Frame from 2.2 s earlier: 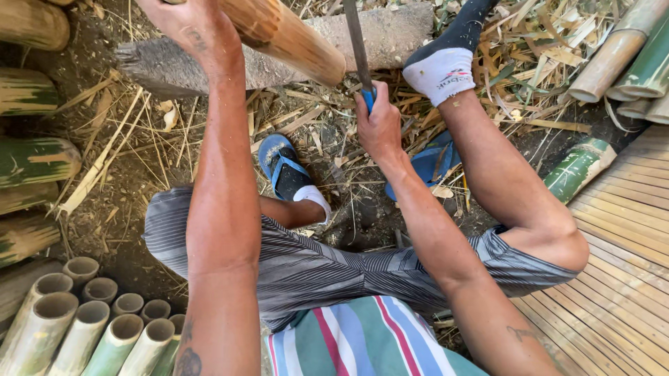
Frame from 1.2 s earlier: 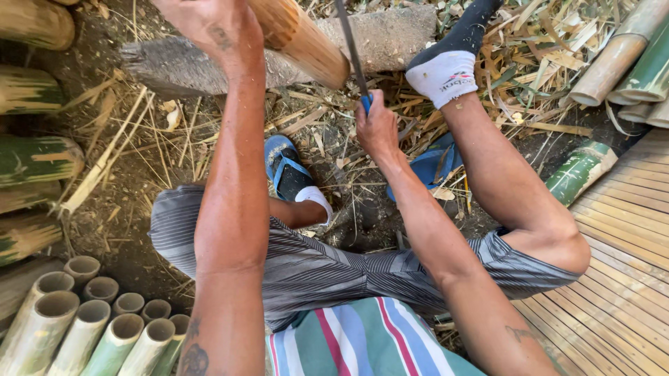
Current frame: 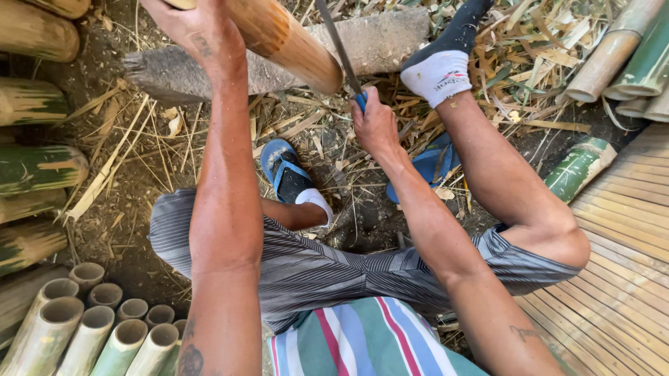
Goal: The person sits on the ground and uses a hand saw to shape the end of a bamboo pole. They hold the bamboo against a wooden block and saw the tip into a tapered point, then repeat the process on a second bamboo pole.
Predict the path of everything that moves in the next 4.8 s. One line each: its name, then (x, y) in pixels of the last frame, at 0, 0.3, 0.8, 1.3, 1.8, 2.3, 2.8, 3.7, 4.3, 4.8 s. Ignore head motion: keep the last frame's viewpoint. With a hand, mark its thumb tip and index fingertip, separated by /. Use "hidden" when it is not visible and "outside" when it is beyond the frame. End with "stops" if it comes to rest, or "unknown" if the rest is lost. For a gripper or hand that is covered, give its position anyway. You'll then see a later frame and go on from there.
long blade with blue handle: (344, 57) (357, 58) (358, 71) (356, 63) (357, 60) (382, 53) (359, 60) (349, 62) (352, 65) (348, 60)
right hand: (352, 100)/(361, 96) (355, 100)/(366, 94) (364, 122)/(371, 118) (361, 98)/(366, 96) (358, 103)/(365, 100) (369, 98)/(377, 92) (358, 102)/(366, 98) (354, 101)/(362, 93) (358, 106)/(367, 101) (356, 100)/(362, 98)

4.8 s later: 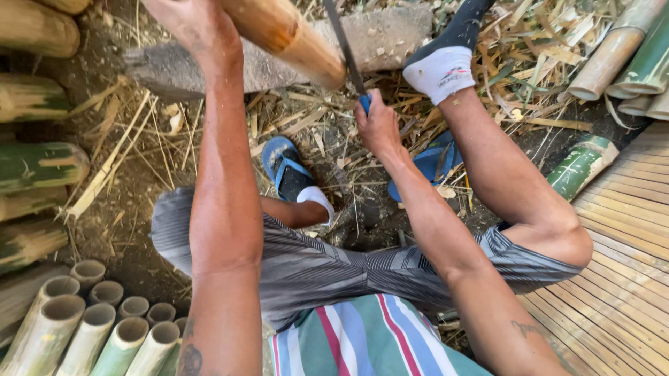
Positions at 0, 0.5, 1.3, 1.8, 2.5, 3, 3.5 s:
peeled tan bamboo pole: (276, 28) (266, 32) (274, 29) (268, 33) (266, 30) (261, 36) (267, 31)
right hand: (358, 99)/(364, 97) (356, 109)/(363, 108) (352, 97)/(362, 89) (357, 103)/(365, 100) (364, 104)/(372, 99) (356, 118)/(364, 117) (355, 97)/(364, 92)

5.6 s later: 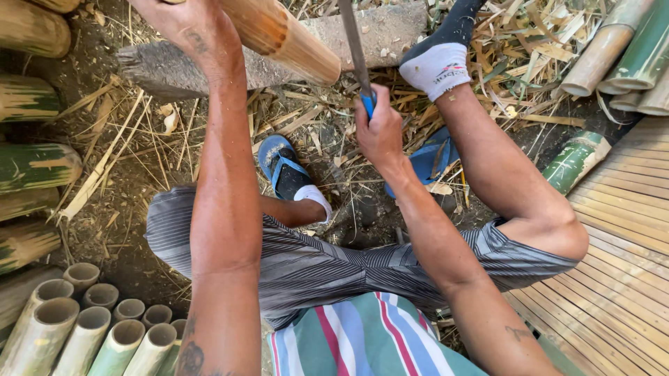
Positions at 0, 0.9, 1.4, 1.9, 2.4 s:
long blade with blue handle: (358, 54) (347, 62) (343, 55) (342, 62) (367, 52)
right hand: (358, 101)/(368, 93) (351, 99)/(357, 96) (351, 97)/(360, 94) (351, 106)/(358, 105) (358, 96)/(371, 85)

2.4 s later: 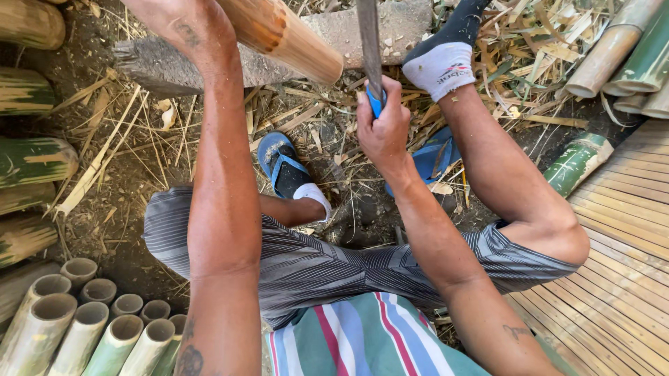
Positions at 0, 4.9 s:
long blade with blue handle: (371, 50) (347, 52)
right hand: (361, 95)/(374, 84) (350, 91)/(358, 91)

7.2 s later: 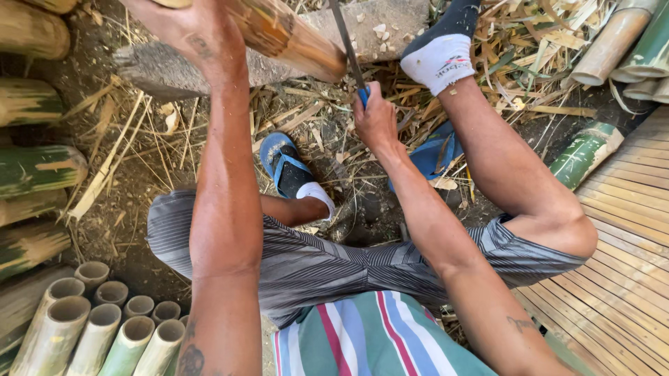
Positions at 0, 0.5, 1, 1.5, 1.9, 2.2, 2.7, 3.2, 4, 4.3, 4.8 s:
peeled tan bamboo pole: (272, 29) (265, 32) (262, 32) (261, 33) (258, 32) (260, 31) (243, 19) (238, 95) (166, 14) (219, 7) (240, 16)
long blade with blue handle: (351, 54) (350, 53) (359, 50) (354, 48) (352, 48) (347, 53) (344, 44) (359, 67) (345, 86) (354, 77) (353, 59)
left hand: outside outside outside outside outside outside outside (249, 94)/(278, 80) (224, 8)/outside outside outside
right hand: (355, 93)/(362, 93) (355, 97)/(363, 96) (357, 93)/(369, 84) (357, 90)/(365, 84) (356, 88)/(365, 86) (356, 97)/(363, 96) (362, 129)/(371, 129) (361, 132)/(371, 128) (355, 144)/(364, 138) (358, 135)/(363, 129) (362, 125)/(368, 121)

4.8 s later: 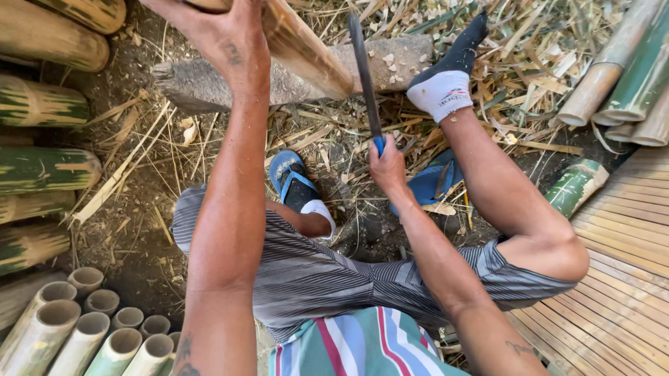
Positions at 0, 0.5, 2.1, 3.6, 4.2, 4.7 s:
peeled tan bamboo pole: (282, 35) (286, 40) (276, 40) (272, 46) stops
long blade with blue handle: (367, 86) (353, 74) (356, 75) (347, 78) (347, 84) (375, 68)
right hand: (372, 144)/(377, 142) (362, 110)/(370, 100) (359, 119)/(363, 119) (356, 115)/(364, 113) (357, 126)/(365, 124) (364, 104)/(374, 98)

